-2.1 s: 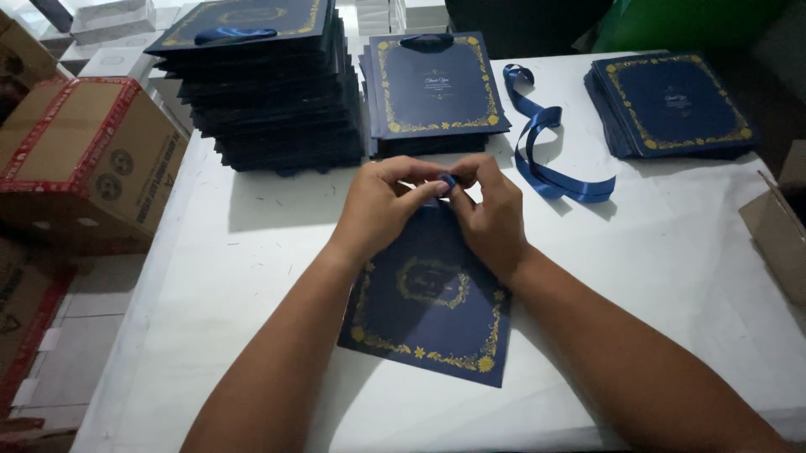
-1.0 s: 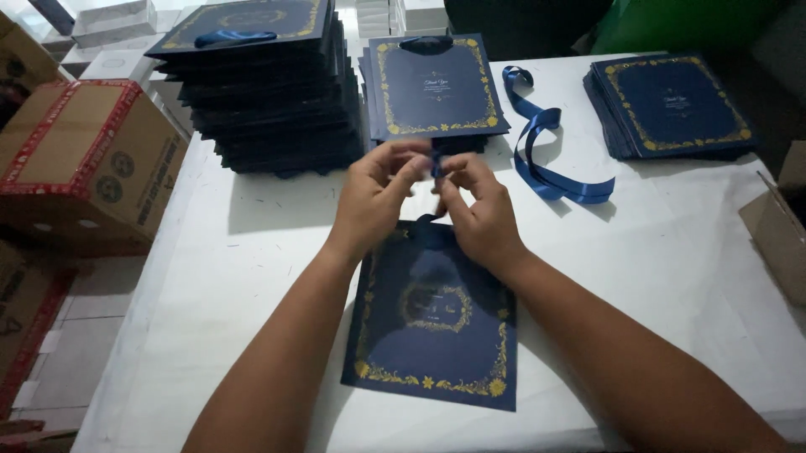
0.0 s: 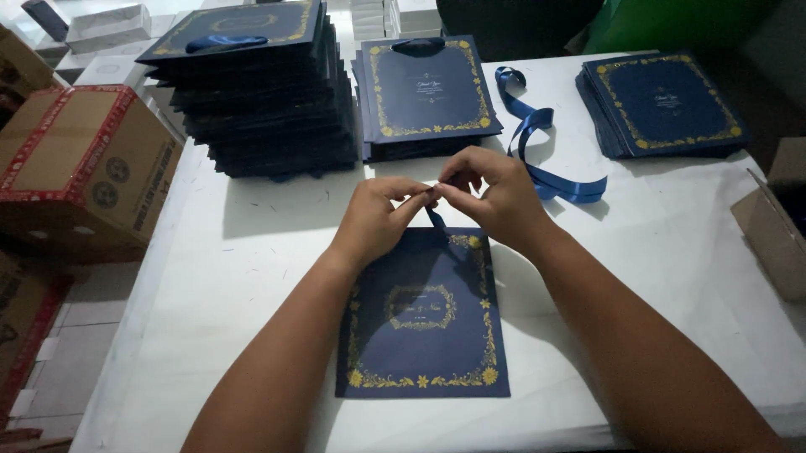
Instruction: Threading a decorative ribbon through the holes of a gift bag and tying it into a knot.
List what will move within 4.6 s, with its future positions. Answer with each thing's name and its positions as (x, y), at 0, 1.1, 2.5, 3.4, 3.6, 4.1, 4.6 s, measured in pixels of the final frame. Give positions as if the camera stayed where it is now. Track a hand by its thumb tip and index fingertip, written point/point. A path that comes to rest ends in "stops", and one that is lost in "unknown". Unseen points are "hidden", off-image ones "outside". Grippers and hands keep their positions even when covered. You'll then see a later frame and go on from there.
navy gift bag with gold floral border: (422, 312) (422, 312) (490, 317) (461, 361) (473, 349) (472, 303) (447, 318)
blue satin ribbon: (433, 205) (434, 188) (548, 202) (473, 393) (488, 341) (456, 307) (463, 452)
left hand: (431, 194)/(441, 190) (430, 194)/(436, 190) (413, 331)/(432, 321) outside/(431, 393) outside/(453, 362) outside/(453, 396) (437, 440)/(443, 448)
right hand: (437, 187)/(439, 180) (458, 156)/(449, 161) (605, 129)/(631, 109) outside/(506, 396) (511, 418)/(512, 323) outside/(465, 368) outside

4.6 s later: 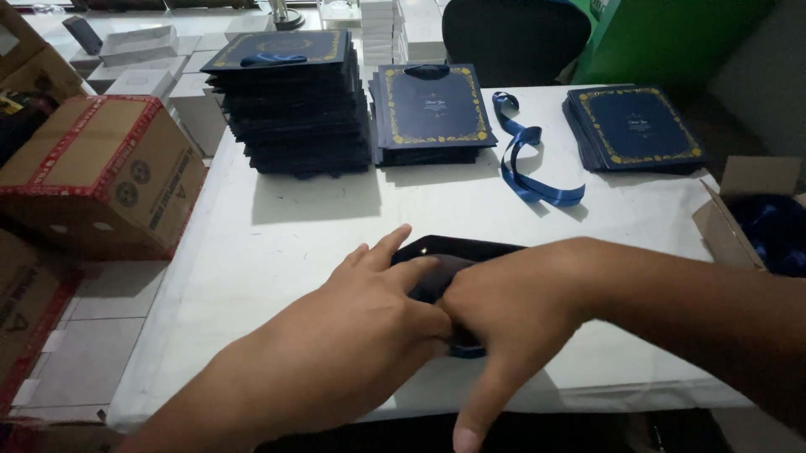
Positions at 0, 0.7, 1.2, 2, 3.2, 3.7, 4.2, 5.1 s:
navy gift bag with gold floral border: (451, 277) (462, 306) (470, 263) (459, 263) (451, 279) (456, 274) (455, 283) (455, 283)
blue satin ribbon: (463, 350) (446, 257) (435, 201) hidden hidden hidden hidden hidden
blue satin ribbon: (524, 184) (524, 184) (524, 184) (524, 184) (589, 160) (513, 173) (548, 186) (533, 190)
left hand: (444, 338)/(448, 358) (440, 293)/(425, 317) (393, 205)/(410, 211) (459, 245)/(447, 196) (463, 276)/(464, 221) (419, 206)/(422, 225) (427, 216)/(428, 225) (422, 206)/(423, 200)
right hand: (464, 441)/(482, 365) (503, 363)/(478, 306) (668, 234)/(561, 187) (434, 342)/(440, 293) (673, 114)/(686, 105) (563, 181)/(561, 179) (426, 210)/(423, 179) (436, 205)/(433, 205)

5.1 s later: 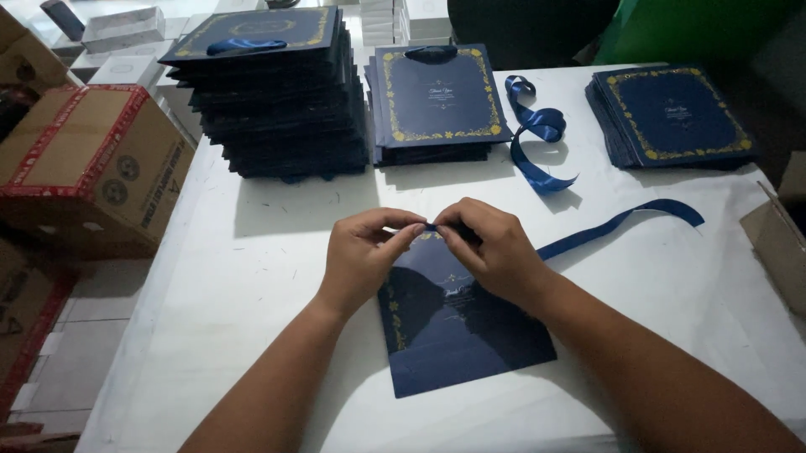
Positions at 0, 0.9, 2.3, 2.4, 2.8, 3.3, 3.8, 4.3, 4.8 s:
navy gift bag with gold floral border: (460, 315) (460, 315) (460, 315) (460, 315) (460, 315) (460, 315) (447, 310) (435, 320) (435, 315)
blue satin ribbon: (573, 240) (577, 242) (572, 239) (571, 238) (574, 237) (614, 225) (595, 214) (569, 224) (571, 224)
left hand: (422, 224)/(424, 217) (418, 228)/(426, 217) (424, 239)/(430, 224) (419, 235)/(420, 214) (424, 228)/(429, 228) (449, 221)/(443, 208) (433, 232)/(429, 224) (421, 246)/(425, 235) (420, 229)/(447, 213)
right hand: (439, 223)/(435, 222) (434, 227)/(430, 219) (432, 228)/(431, 232) (435, 224)/(432, 229) (431, 231)/(427, 227) (474, 203)/(478, 204) (459, 217)/(467, 224) (444, 234)/(452, 235) (445, 232)/(449, 233)

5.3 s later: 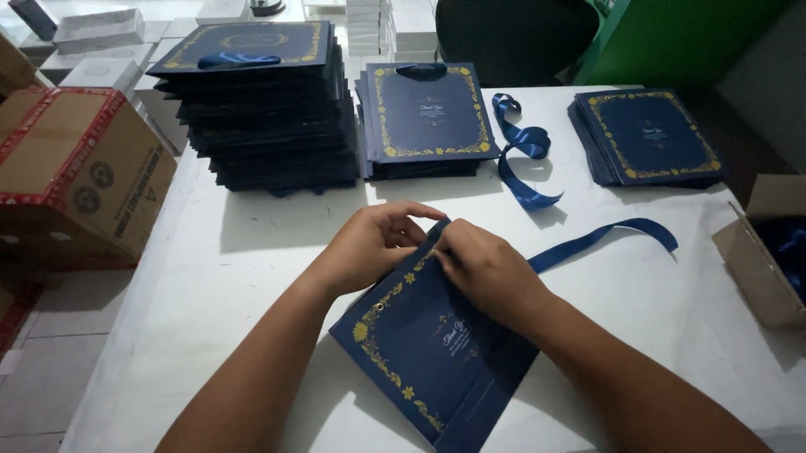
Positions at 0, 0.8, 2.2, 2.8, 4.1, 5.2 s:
navy gift bag with gold floral border: (437, 340) (450, 348) (458, 351) stops
blue satin ribbon: (569, 249) (573, 246) (437, 223) (382, 205) (449, 228) (443, 255)
left hand: (430, 258)/(445, 218) (438, 258)/(444, 197) (455, 245)/(454, 234) (310, 150)/(326, 147) (444, 226)/(440, 219) (438, 230)/(441, 223)
right hand: (442, 251)/(442, 254) (431, 256)/(438, 255) (447, 241)/(455, 237) (435, 245)/(453, 264) (451, 222)/(453, 203) (446, 233)/(445, 234)

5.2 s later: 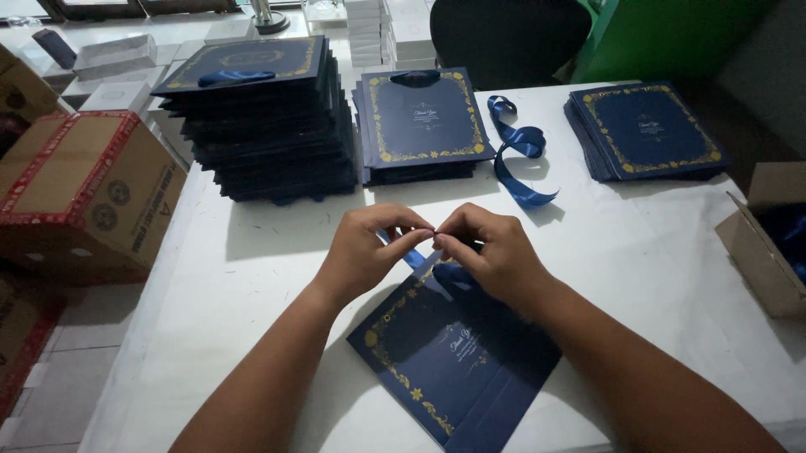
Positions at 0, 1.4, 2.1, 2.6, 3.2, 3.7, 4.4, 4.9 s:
navy gift bag with gold floral border: (455, 347) (455, 347) (455, 347) (445, 361) (451, 360) stops
blue satin ribbon: (436, 254) (437, 263) (435, 264) (408, 255) (417, 264) stops
left hand: (429, 230)/(433, 224) (424, 243)/(432, 238) (430, 233)/(433, 232) (384, 298)/(378, 299) (397, 299)/(401, 308) (388, 322)/(404, 308) (396, 333)/(405, 319) (394, 324)/(399, 318)
right hand: (438, 233)/(437, 234) (437, 236)/(429, 242) (438, 232)/(434, 233) (415, 270)/(417, 264) (408, 316)/(413, 319) (411, 318)/(413, 318) (412, 327)/(412, 324) (411, 335)/(415, 334)

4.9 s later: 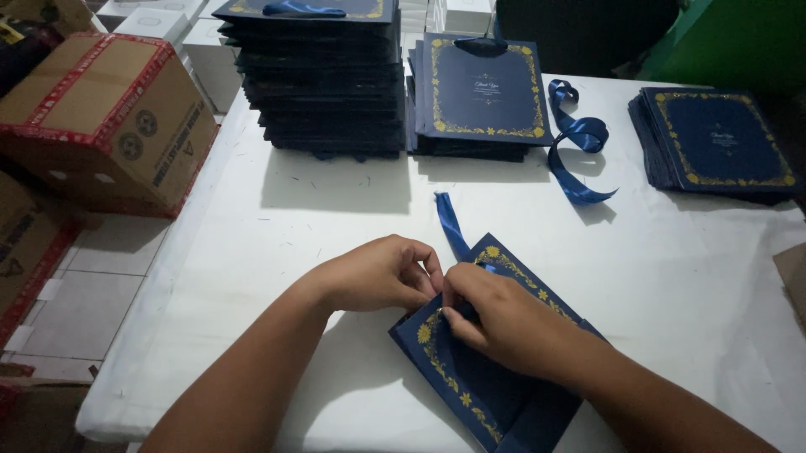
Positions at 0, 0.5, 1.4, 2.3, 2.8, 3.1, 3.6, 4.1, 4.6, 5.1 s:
left hand: (432, 302)/(439, 296) (428, 302)/(441, 294) (429, 296)/(436, 291) (425, 308)/(436, 296) (435, 284)/(436, 277) (441, 287)/(435, 288) (436, 279)/(435, 285) (438, 280)/(436, 280) (412, 280)/(401, 288) (431, 289)/(429, 296)
right hand: (446, 315)/(450, 314) (444, 315)/(446, 312) (442, 315)/(445, 312) (450, 313)/(448, 313) (448, 291)/(447, 298) (445, 289)/(443, 294) (451, 284)/(446, 287) (449, 276)/(444, 276) (452, 280)/(446, 280) (445, 299)/(448, 303)

